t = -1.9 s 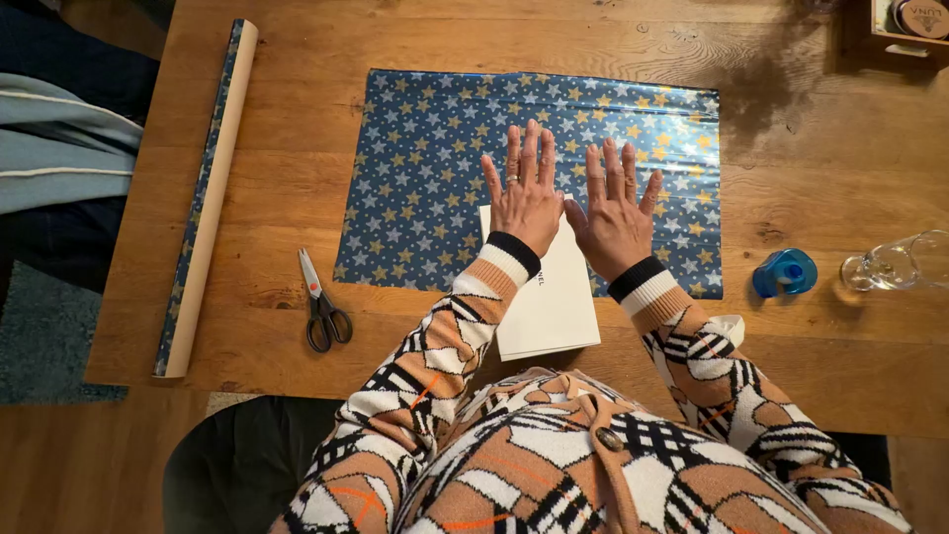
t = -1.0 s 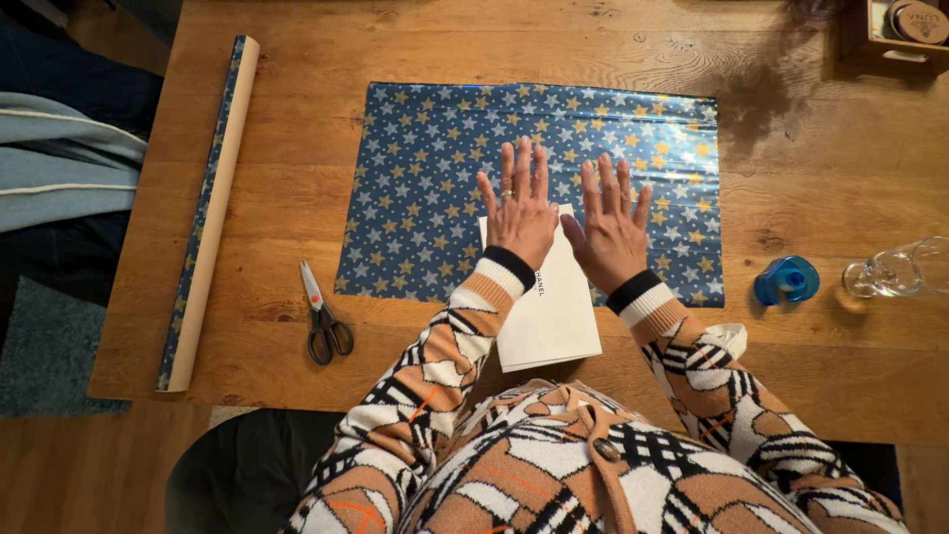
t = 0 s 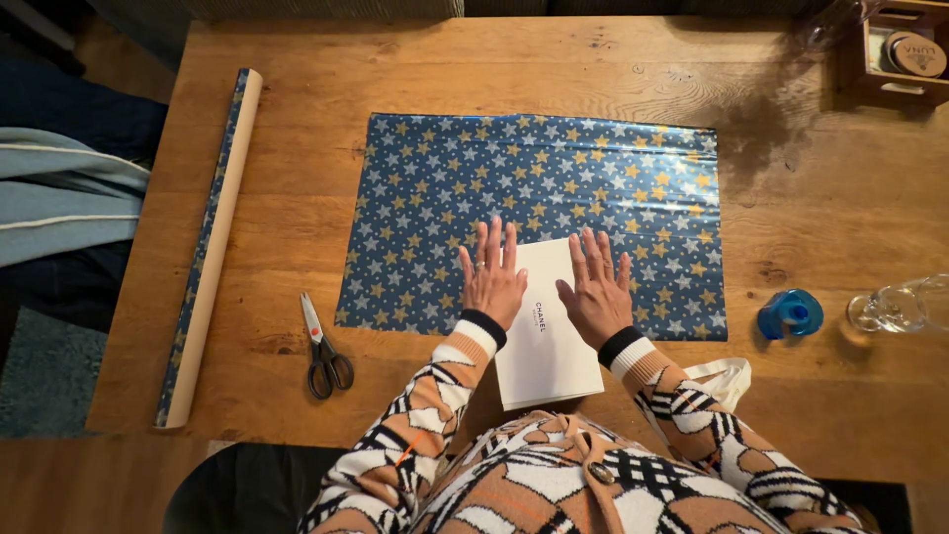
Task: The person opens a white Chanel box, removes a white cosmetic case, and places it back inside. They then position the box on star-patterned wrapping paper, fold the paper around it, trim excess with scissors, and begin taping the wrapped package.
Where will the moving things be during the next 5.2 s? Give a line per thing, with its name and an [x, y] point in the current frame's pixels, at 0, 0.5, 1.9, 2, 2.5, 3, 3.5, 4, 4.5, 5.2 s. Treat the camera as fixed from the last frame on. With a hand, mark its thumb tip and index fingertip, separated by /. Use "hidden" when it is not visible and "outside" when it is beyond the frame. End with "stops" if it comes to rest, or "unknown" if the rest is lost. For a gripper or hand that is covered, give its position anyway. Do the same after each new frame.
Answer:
white Chanel cardboard box: [543, 322] [540, 326] [563, 251] [563, 253] [570, 266] [569, 226] [573, 199] [568, 227] [570, 208] [575, 205]
left hand: [525, 271]/[508, 225] [513, 263]/[501, 235] [482, 256]/[482, 263] [480, 258]/[479, 263] [487, 268]/[479, 267] [459, 230]/[476, 239] [458, 205]/[467, 202] [465, 234]/[458, 220] [418, 216]/[435, 212] [422, 219]/[429, 195]
right hand: [559, 283]/[576, 238] [597, 340]/[637, 310] [647, 241]/[632, 230] [646, 242]/[632, 237] [651, 260]/[638, 255] [661, 218]/[645, 229] [669, 200]/[655, 209] [656, 223]/[641, 214] [717, 206]/[692, 201] [692, 197]/[676, 196]

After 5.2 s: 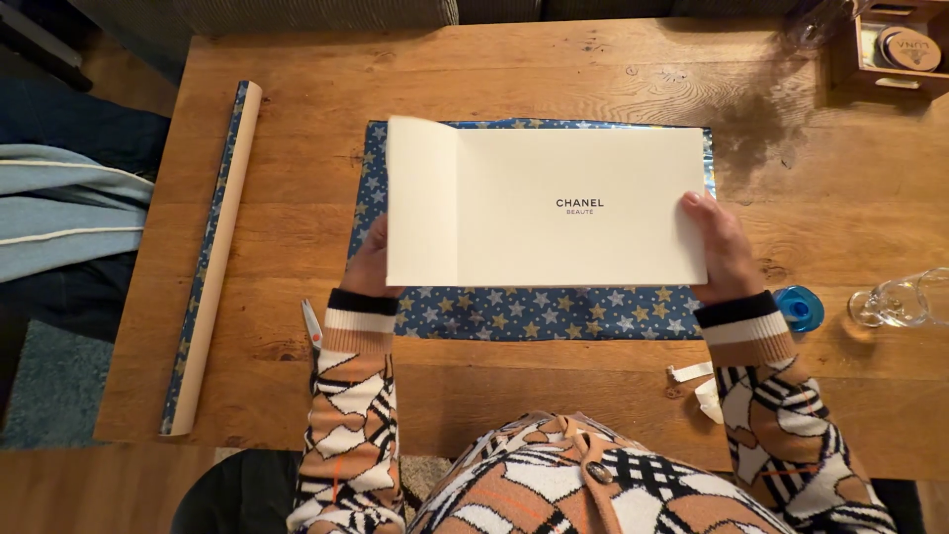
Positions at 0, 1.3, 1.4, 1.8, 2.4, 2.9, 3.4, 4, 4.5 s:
white Chanel cardboard box: [571, 206] [560, 263] [558, 255] [575, 255] [575, 261] [569, 255] [504, 249] [371, 255] [366, 257]
white Chanel cosmetic case: hidden hidden hidden hidden [603, 247] [636, 239] [632, 206] [603, 220] [558, 278]
white tissue paper: hidden hidden hidden [580, 264] [633, 248] [681, 232] [690, 180] [607, 213] [561, 275]
left hand: [421, 224]/[427, 200] [580, 328]/[586, 327] [579, 330]/[578, 310] [586, 337]/[601, 328] [542, 344]/[532, 241] [544, 332]/[528, 221] [496, 323]/[482, 216] [428, 285]/[366, 217] [486, 268]/[483, 226]
right hand: [688, 195]/[673, 195] [616, 255]/[594, 246] [572, 314]/[531, 312] [580, 268]/[589, 229] [582, 275]/[608, 229] [624, 262]/[639, 213] [685, 229]/[724, 171] [693, 242]/[683, 226] [639, 261]/[617, 235]

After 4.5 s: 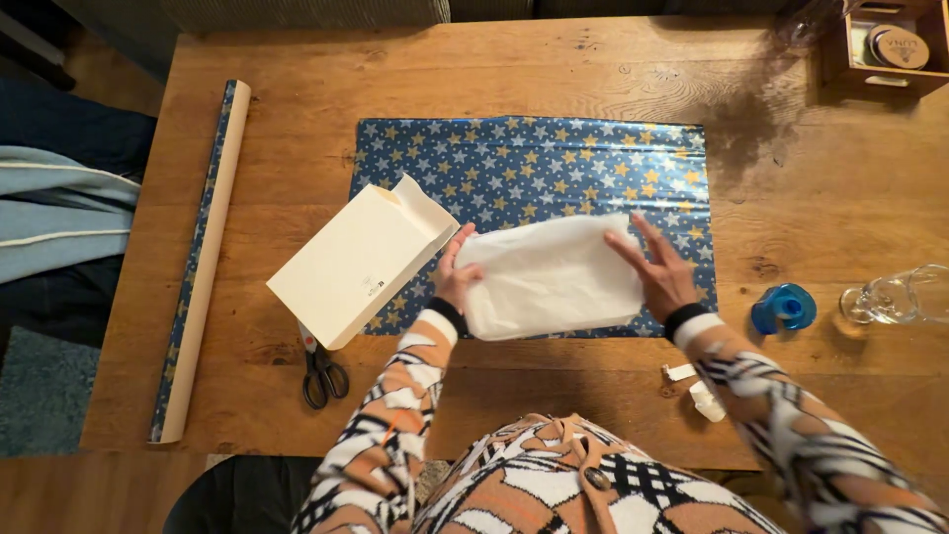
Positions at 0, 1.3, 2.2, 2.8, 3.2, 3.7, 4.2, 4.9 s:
white Chanel cosmetic case: [552, 277] [529, 280] [531, 283] [546, 258] [564, 223] [546, 260] [536, 295] [534, 296]
white tissue paper: [552, 277] [399, 275] [434, 287] [516, 318] [516, 318] [516, 318] [516, 318] [438, 302]
left hand: [479, 269]/[476, 226] [448, 298]/[426, 277] [478, 301]/[466, 299] [486, 299]/[471, 288] [474, 259]/[453, 224] [481, 293]/[467, 281] [485, 322]/[469, 314] [346, 307]/[340, 320]
right hand: [632, 260]/[610, 235] [542, 327]/[555, 296] [626, 296]/[626, 300] [613, 286]/[625, 265] [625, 252]/[648, 236] [622, 276]/[624, 269] [602, 305]/[608, 298] [682, 303]/[713, 302]

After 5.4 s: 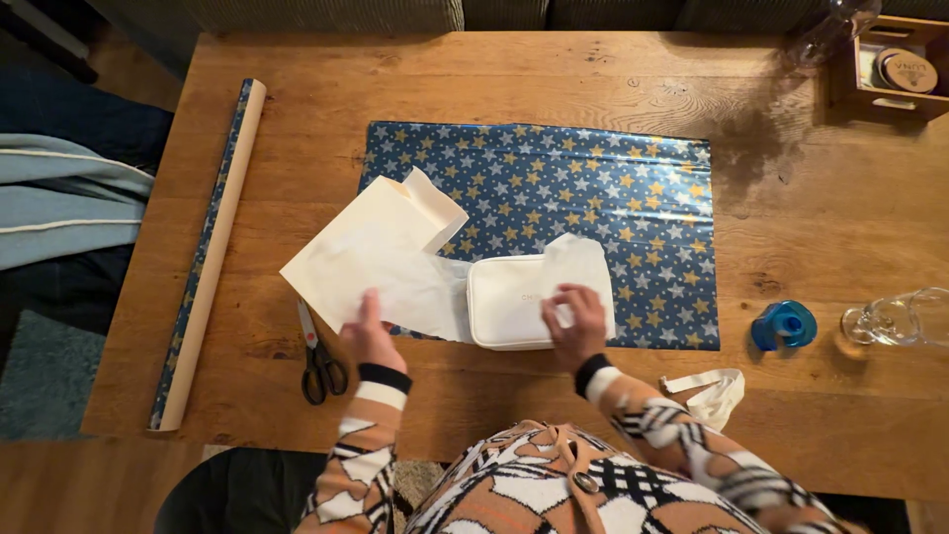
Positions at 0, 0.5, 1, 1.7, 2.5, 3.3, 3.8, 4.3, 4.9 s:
white Chanel cardboard box: [372, 248] [372, 248] [372, 248] [372, 248] [372, 248] [395, 234] [396, 221] [538, 205] [569, 267]
white Chanel cosmetic case: [534, 301] [534, 301] [536, 301] [550, 303] [554, 314] [596, 280] [640, 250] [648, 95] [716, 188]
white tissue paper: [452, 294] [538, 283] [544, 296] [551, 297] [553, 303] [592, 257] [629, 210] [645, 87] [717, 183]
left hand: [369, 293]/[369, 293] [551, 318]/[544, 304] [586, 330]/[586, 320] [472, 283]/[447, 278] [500, 293]/[497, 286] [404, 186]/[392, 180] [391, 162]/[386, 155] [491, 152]/[485, 136] [530, 235]/[526, 209]
right hand: [547, 303]/[556, 304] [541, 320]/[541, 313] [627, 257]/[573, 264] [615, 281]/[623, 292] [631, 280]/[625, 277] [658, 266]/[668, 258] [720, 240]/[737, 222] [787, 120]/[819, 70] [781, 187]/[806, 123]

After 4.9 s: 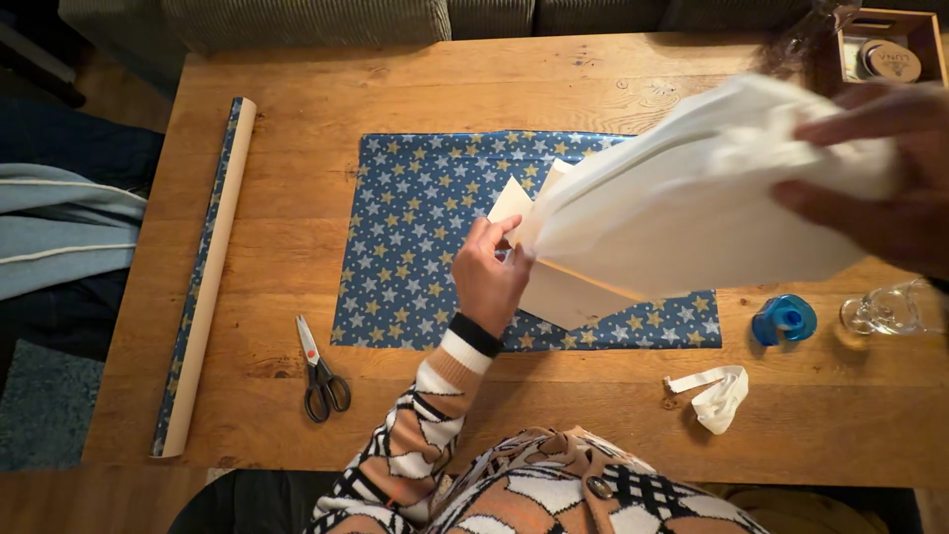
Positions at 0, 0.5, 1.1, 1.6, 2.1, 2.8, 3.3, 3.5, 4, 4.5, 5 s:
white Chanel cardboard box: [564, 285] [560, 303] [572, 288] [572, 286] [576, 282] [573, 297] [573, 294] [572, 295] [571, 294] [568, 292] [558, 294]
white Chanel cosmetic case: [704, 193] [619, 234] hidden hidden hidden hidden hidden hidden hidden hidden hidden
white tissue paper: [704, 193] [619, 234] [542, 283] hidden hidden hidden hidden hidden hidden hidden hidden
left hand: [523, 245]/[518, 218] [518, 265]/[513, 241] [510, 300]/[506, 276] [512, 305]/[489, 290] [526, 293]/[529, 278] [556, 301]/[495, 242] [539, 296]/[531, 252] [528, 295]/[537, 265] [532, 298]/[536, 268] [539, 306]/[534, 271] [541, 305]/[517, 263]
right hand: [767, 191]/[788, 127] [641, 233]/[630, 195] [583, 301]/[556, 275] [610, 284]/[590, 275] [655, 266]/[630, 263] [621, 298]/[656, 258] [612, 303]/[599, 272] [610, 309]/[591, 284] [614, 314]/[591, 288] [611, 327]/[577, 298] [578, 329]/[541, 295]

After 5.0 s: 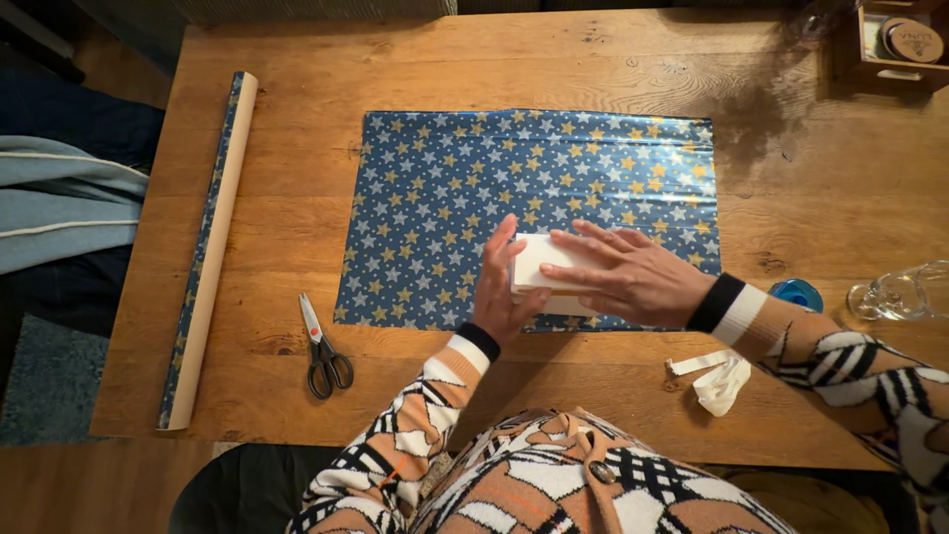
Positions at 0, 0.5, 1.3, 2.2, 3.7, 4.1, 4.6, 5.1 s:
white Chanel cardboard box: [564, 273] [592, 273] [599, 285] [576, 285] [547, 210] [542, 211] [551, 222] [563, 202]
left hand: [546, 284]/[523, 241] [566, 263]/[537, 242] [569, 261]/[540, 229] [542, 283]/[509, 246] [492, 250]/[473, 241] [486, 246]/[471, 239] [529, 260]/[500, 237] [539, 252]/[515, 220]
right hand: [584, 309]/[547, 273] [585, 287]/[574, 228] [547, 235]/[549, 227] [596, 236]/[575, 219] [613, 232]/[598, 243] [607, 236]/[599, 239] [607, 159]/[619, 149] [686, 250]/[748, 239]

